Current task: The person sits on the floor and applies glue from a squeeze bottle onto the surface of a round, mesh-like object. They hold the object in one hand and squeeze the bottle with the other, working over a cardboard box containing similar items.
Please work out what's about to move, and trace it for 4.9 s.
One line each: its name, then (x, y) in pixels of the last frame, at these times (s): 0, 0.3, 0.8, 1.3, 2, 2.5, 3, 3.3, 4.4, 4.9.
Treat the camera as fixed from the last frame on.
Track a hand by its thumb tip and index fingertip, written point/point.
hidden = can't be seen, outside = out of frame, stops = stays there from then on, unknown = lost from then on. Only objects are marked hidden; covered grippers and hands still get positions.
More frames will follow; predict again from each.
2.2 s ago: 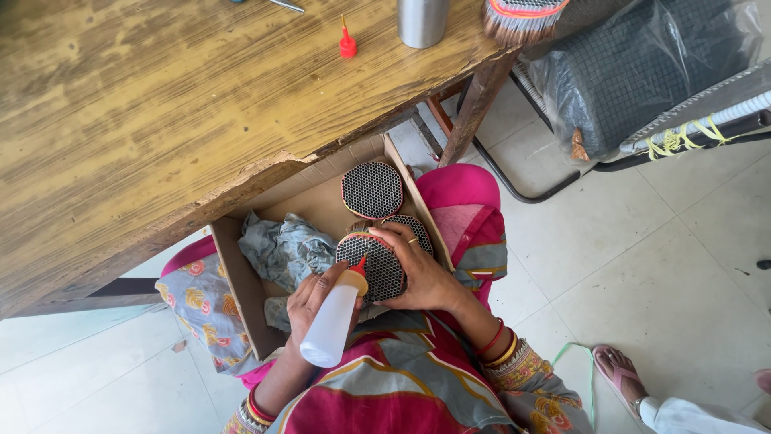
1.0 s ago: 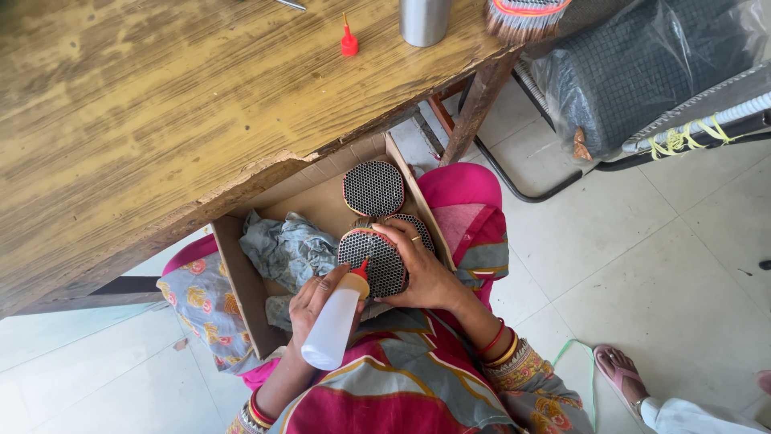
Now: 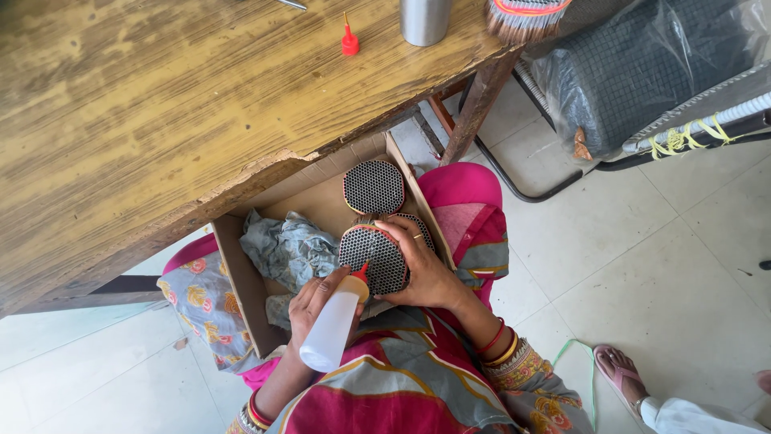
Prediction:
translucent glue bottle with red nozzle: (334, 323) (335, 325) (335, 327) (334, 328) (330, 331) (329, 332) (327, 342) (340, 334) stops
left hand: (362, 300)/(351, 284) (363, 304)/(352, 285) (363, 304)/(351, 283) (362, 307)/(349, 283) (360, 308)/(347, 281) (358, 309)/(348, 290) (362, 316)/(341, 288) stops

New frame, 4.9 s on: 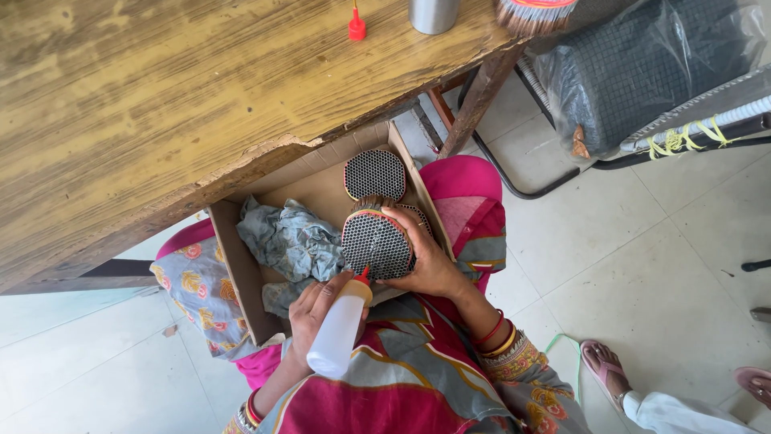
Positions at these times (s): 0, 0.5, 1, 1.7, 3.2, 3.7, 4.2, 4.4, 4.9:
translucent glue bottle with red nozzle: (339, 328) (340, 325) (338, 325) (335, 334) (339, 331) (332, 318) (343, 305) (340, 307) (347, 303)
round honeycomb mesh brush with bristles: (377, 245) (380, 240) (383, 236) (384, 234) (387, 232) (382, 241) (381, 247) stops
left hand: (366, 307)/(352, 284) (364, 305)/(352, 278) (365, 303)/(352, 276) (367, 310)/(350, 285) (369, 313)/(355, 295) (363, 295)/(352, 283) (372, 282)/(359, 255) (371, 282)/(357, 263) (378, 279)/(363, 249)
right hand: (378, 283)/(387, 208) (380, 281)/(393, 204) (381, 279)/(396, 200) (382, 275)/(401, 198) (382, 273)/(404, 195) (383, 280)/(397, 204) (383, 286)/(388, 212) stops

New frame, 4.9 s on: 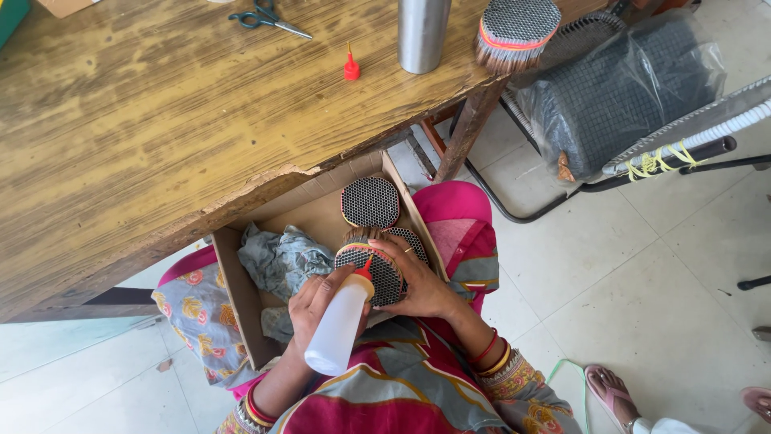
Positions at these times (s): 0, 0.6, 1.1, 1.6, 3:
round honeycomb mesh brush with bristles: (370, 274) (379, 258) (376, 263) (376, 264) (378, 258)
left hand: (368, 300)/(353, 271) (369, 308)/(355, 291) (371, 305)/(358, 278) (369, 304)/(355, 275) (368, 312)/(358, 301)
right hand: (376, 310)/(374, 241) (380, 300)/(390, 223) (377, 303)/(386, 229) (377, 304)/(385, 230) (379, 300)/(389, 225)

